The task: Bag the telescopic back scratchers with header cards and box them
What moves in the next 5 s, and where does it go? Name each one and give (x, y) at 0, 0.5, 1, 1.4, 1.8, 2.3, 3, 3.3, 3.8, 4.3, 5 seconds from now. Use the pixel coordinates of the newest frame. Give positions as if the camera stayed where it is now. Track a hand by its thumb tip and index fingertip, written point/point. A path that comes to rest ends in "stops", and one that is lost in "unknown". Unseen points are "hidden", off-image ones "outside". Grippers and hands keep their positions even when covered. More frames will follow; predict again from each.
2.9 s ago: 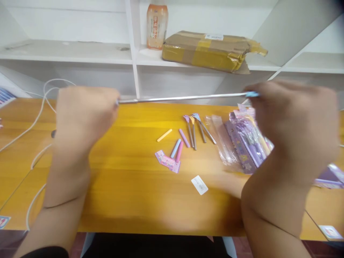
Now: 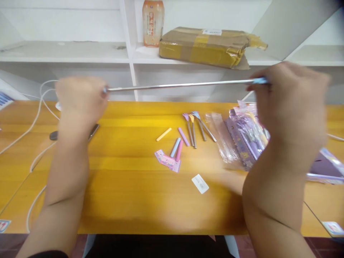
blue telescopic back scratcher: (184, 85) (160, 119) (155, 114) (154, 116) (153, 115) (152, 116) (164, 112) (180, 121) (178, 120) (171, 112) (186, 139)
clear plastic bag: (226, 138) (226, 138) (226, 138) (226, 138) (224, 138) (222, 138) (229, 79) (225, 69) (198, 78) (167, 66) (130, 119)
left hand: (97, 92)/(101, 100) (141, 119)/(143, 125) (148, 120)/(146, 118) (147, 118)/(146, 117) (147, 118)/(146, 116) (147, 119)/(145, 120) (159, 121)/(162, 125) (184, 140)/(187, 135) (184, 135)/(179, 138) (184, 129)/(171, 132) (165, 139)/(160, 132)
right hand: (253, 87)/(245, 85) (190, 117)/(179, 116) (258, 106)/(261, 108) (227, 118)/(232, 123) unknown

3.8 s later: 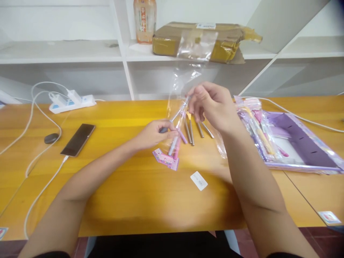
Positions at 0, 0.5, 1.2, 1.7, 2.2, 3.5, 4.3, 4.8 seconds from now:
blue telescopic back scratcher: (174, 118) (167, 111) (182, 137) (184, 140) (177, 147) (170, 151) (150, 143) (149, 140)
clear plastic bag: (188, 75) (157, 64) (123, 120) (122, 143) (127, 135) (130, 132) (138, 133) (144, 133)
left hand: (180, 133)/(175, 136) (180, 127)/(168, 131) (160, 138)/(156, 131) (152, 140)/(151, 140) (147, 134)/(145, 136) (159, 146)/(157, 144) (160, 153)/(160, 151) (159, 149)/(163, 151)
right hand: (190, 86)/(191, 101) (163, 111)/(168, 117) (176, 134)/(172, 137) (180, 141)/(182, 144) (179, 147)/(179, 154) (172, 152)/(172, 149) (170, 169)/(174, 161) (163, 167)/(168, 166)

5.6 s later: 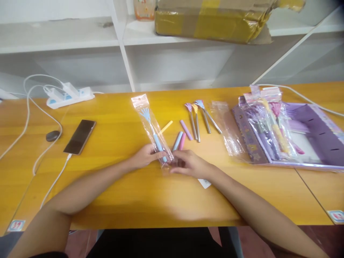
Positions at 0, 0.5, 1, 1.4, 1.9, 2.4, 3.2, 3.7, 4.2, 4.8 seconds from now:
blue telescopic back scratcher: (155, 135) (155, 133) (161, 136) (161, 137) (161, 140) (163, 140) (163, 141) (162, 141) (162, 145) (158, 171)
clear plastic bag: (153, 130) (153, 130) (156, 127) (156, 129) (157, 131) (159, 133) (159, 133) (159, 133) (159, 136) (157, 170)
left hand: (168, 154)/(170, 155) (168, 149)/(170, 153) (172, 161)/(172, 158) (172, 162)/(172, 161) (170, 164)/(173, 156) (172, 165)/(172, 155) (171, 166)/(172, 154) (170, 165)/(171, 154) (165, 155)/(167, 151) (154, 137)/(155, 136)
right hand: (168, 170)/(171, 164) (178, 163)/(173, 162) (174, 160)/(172, 158) (176, 156)/(178, 158) (173, 166)/(176, 155) (174, 164)/(178, 161) (173, 165)/(175, 164) (173, 167)/(174, 165) (171, 174)/(179, 172) (171, 164)/(173, 155)

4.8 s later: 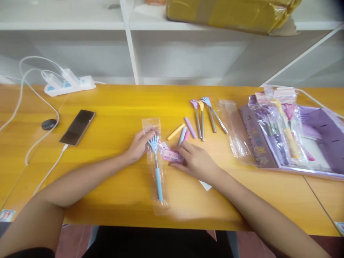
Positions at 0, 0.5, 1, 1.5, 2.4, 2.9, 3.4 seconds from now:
blue telescopic back scratcher: (157, 169) (156, 180) (156, 187) (158, 186) (158, 187) (159, 185) (158, 184)
clear plastic bag: (157, 168) (156, 181) (156, 186) (158, 184) stops
pink header card: (170, 155) (172, 153) (163, 133) (164, 131) (164, 137) stops
left hand: (156, 132)/(156, 132) (157, 131)/(161, 133) (157, 133)/(165, 135) (165, 143)/(168, 136) (166, 143)/(167, 134) (167, 149)/(168, 133) (166, 146)/(161, 124)
right hand: (171, 163)/(174, 153) (175, 156)/(181, 158) (166, 137)/(164, 137) (169, 132)/(167, 132) (169, 132)/(165, 128) (171, 127)/(168, 124) (171, 128)/(166, 126)

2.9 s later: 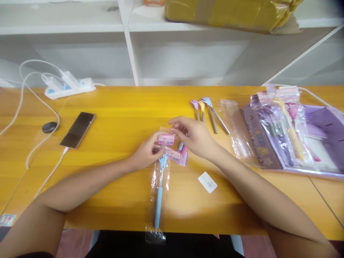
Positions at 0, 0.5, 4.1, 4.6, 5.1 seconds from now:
blue telescopic back scratcher: (161, 188) (160, 187) (306, 131) stops
clear plastic bag: (160, 186) (159, 186) (304, 125) stops
pink header card: (166, 139) (164, 139) (289, 89) stops
left hand: (168, 152)/(169, 135) (167, 148)/(162, 126) (156, 133)/(160, 135) (167, 152)/(175, 138) (165, 147)/(171, 137)

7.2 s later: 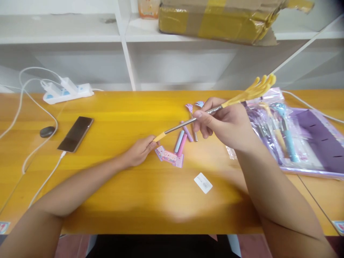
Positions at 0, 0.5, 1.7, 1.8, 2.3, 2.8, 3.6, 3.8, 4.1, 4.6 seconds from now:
yellow handle sleeve: (158, 138) (162, 146) (159, 142) stops
yellow-claw telescopic back scratcher: (216, 110) (205, 109) (204, 111) (204, 111) (205, 114) (199, 118) (190, 124) (188, 125) (185, 126) (180, 131)
left hand: (158, 142)/(157, 147) (160, 149)/(159, 152) (160, 144)/(155, 150) stops
right hand: (193, 113)/(203, 118) (188, 121)/(197, 125) (189, 120)/(186, 126) (189, 120)/(186, 126) (237, 84)/(205, 98) (221, 96)/(201, 116) (212, 104)/(195, 121) unknown

